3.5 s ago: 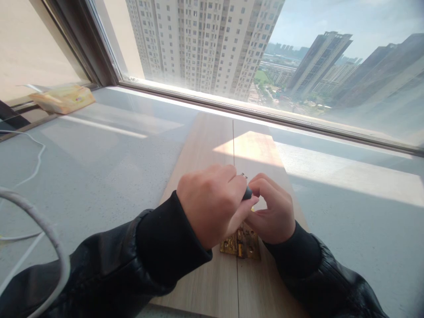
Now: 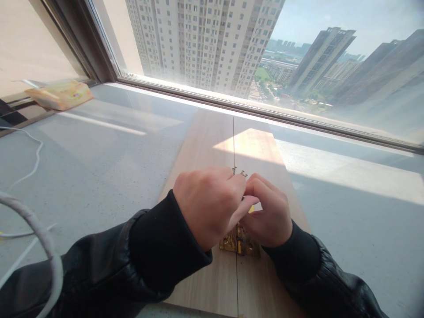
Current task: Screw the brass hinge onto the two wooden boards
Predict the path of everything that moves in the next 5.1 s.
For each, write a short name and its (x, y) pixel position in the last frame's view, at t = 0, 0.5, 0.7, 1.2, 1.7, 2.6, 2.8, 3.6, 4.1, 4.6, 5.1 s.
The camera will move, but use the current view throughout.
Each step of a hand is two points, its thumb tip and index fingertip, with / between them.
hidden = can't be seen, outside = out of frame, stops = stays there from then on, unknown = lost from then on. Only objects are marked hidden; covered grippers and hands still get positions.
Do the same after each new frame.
black-handled screwdriver: (244, 197) (243, 190) (242, 191) (245, 194) (239, 191) (243, 195) (241, 190) (235, 192) (238, 191) (243, 191) (241, 188)
left hand: (252, 194)/(231, 193) (249, 193)/(231, 195) (244, 196)/(234, 195) (264, 203)/(225, 195) (249, 196)/(230, 194) (257, 196)/(228, 194) (252, 195)/(237, 192) (256, 197)/(214, 198) (243, 195)/(229, 194) (247, 201)/(235, 192) (246, 193)/(232, 190)
right hand: (232, 197)/(246, 205) (233, 196)/(242, 199) (235, 200)/(235, 194) (233, 200)/(250, 206) (232, 200)/(239, 196) (233, 201)/(246, 204) (240, 197)/(240, 195) (236, 200)/(234, 199) (235, 200)/(234, 196) (236, 199)/(253, 203) (255, 176)/(254, 184)

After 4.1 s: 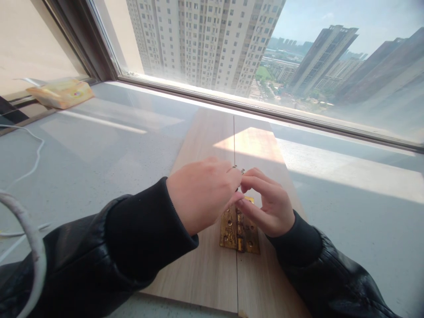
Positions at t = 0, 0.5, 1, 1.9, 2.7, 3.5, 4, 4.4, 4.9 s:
left hand: (243, 193)/(228, 192) (246, 199)/(234, 190) (246, 191)/(232, 188) (254, 188)/(241, 179) (248, 199)/(233, 179) (250, 198)/(238, 185) (247, 194)/(245, 184) (242, 194)/(241, 190) (249, 197)/(246, 188)
right hand: (234, 198)/(234, 194) (236, 197)/(252, 201) (255, 175)/(254, 182) (243, 187)/(247, 183) stops

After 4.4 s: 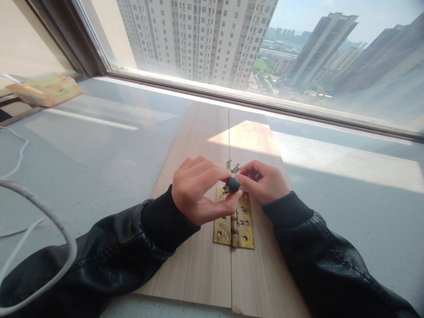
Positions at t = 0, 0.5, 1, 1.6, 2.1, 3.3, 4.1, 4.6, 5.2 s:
black-handled screwdriver: (232, 185) (234, 180) (232, 182) (217, 177) hidden (230, 184) (232, 188) (227, 187) (234, 193)
left hand: (233, 187)/(232, 182) (240, 189)/(236, 180) (233, 195)/(241, 183) (237, 178)/(223, 168) (236, 177)/(216, 178) (236, 191)/(225, 185) (237, 190)/(221, 186) (240, 185)/(206, 187) (233, 194)/(224, 191)

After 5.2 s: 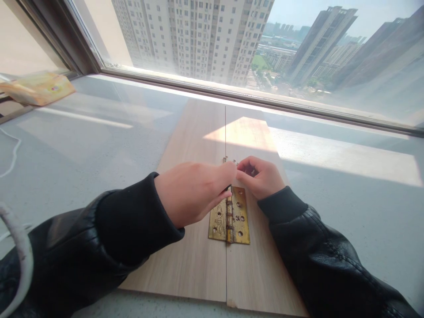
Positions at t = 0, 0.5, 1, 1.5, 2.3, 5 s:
black-handled screwdriver: (227, 188) (212, 175) (225, 179) (195, 158) (184, 156) (185, 157)
small metal screw: hidden hidden hidden (217, 190) (283, 216) (291, 241)
left hand: (227, 189)/(218, 186) (227, 171)/(194, 179) (236, 188)/(219, 182) (198, 142)/(184, 159) (187, 143)/(179, 154) (186, 145)/(177, 156)
right hand: (234, 171)/(238, 173) (233, 171)/(238, 174) (234, 169)/(238, 171) (221, 189)/(220, 190) (289, 209)/(290, 209) (299, 247)/(298, 235)

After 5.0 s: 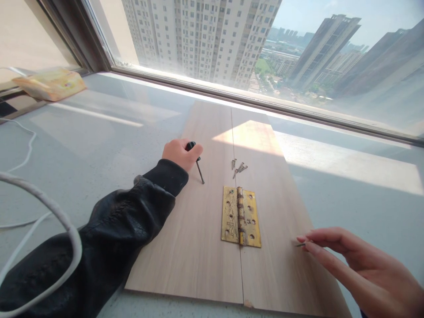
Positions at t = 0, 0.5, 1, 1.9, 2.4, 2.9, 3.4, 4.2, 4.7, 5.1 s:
small metal screw: (301, 244) (258, 203) (224, 238) (231, 201) (226, 199) (227, 204) (225, 196) (226, 199) stops
right hand: (310, 249)/(308, 238) (264, 201)/(265, 203) (240, 240)/(237, 253) (239, 197)/(238, 201) (234, 198)/(226, 197) (235, 205)/(233, 210) (231, 195)/(230, 201) (233, 198)/(231, 203) stops

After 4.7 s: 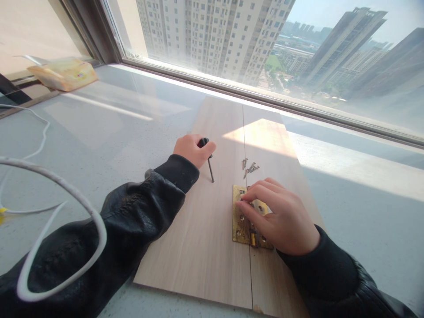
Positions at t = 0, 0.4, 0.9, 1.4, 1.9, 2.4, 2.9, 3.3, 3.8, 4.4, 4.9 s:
black-handled screwdriver: (208, 155) (208, 156) (208, 156) (207, 156) (251, 170) (269, 170) (264, 182) (266, 183) (266, 185) (267, 192) (269, 195)
left hand: (212, 144)/(201, 154) (212, 144)/(201, 153) (212, 144)/(202, 154) (213, 144)/(202, 154) (276, 164)/(244, 175) (239, 146)/(222, 166) (243, 156)/(224, 170) (244, 156)/(224, 171) (243, 158)/(223, 172) stops
right hand: (243, 201)/(246, 207) (244, 200)/(246, 205) (243, 201)/(248, 201) (242, 199)/(247, 206) (257, 193)/(259, 170) (267, 173)/(261, 160) (259, 188)/(253, 174) (259, 191)/(253, 175) (262, 193)/(254, 179) (270, 195)/(269, 168) (271, 199)/(270, 176)

